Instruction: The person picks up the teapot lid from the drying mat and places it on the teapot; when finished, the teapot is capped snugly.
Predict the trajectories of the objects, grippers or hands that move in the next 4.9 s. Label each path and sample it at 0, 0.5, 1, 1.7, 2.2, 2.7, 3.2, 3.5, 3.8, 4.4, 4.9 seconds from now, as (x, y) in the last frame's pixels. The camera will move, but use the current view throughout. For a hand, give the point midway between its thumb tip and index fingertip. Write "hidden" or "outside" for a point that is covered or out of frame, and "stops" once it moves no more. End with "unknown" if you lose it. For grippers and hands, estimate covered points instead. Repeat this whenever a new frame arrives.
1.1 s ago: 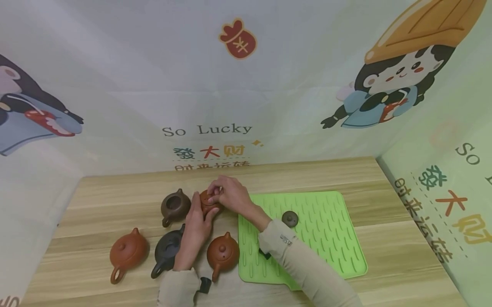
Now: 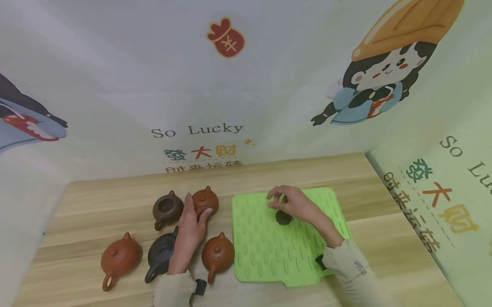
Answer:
dark brown teapot lid: (284, 217) (283, 216) (283, 216) (283, 217) (282, 217) (282, 218) (279, 216) (272, 213) (265, 211) (246, 213) (231, 214)
left hand: (197, 197) (196, 197) (194, 194) (155, 198) (164, 200) stops
right hand: (259, 199) (275, 211) (274, 212) (274, 213) (273, 214) (273, 213) (270, 210) (263, 208) (258, 206) (239, 208) (225, 209)

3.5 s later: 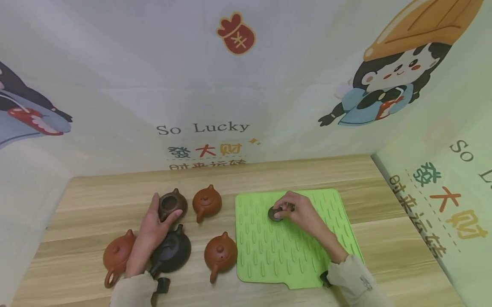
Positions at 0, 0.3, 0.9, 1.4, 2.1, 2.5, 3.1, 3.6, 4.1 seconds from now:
dark brown teapot lid: (276, 214) (270, 212) (251, 213) (235, 214) (208, 213) (197, 208) (181, 205) (169, 203) (168, 203)
right hand: (267, 208) (261, 206) (243, 208) (229, 209) (203, 207) (192, 203) (178, 199) (167, 195) (165, 197)

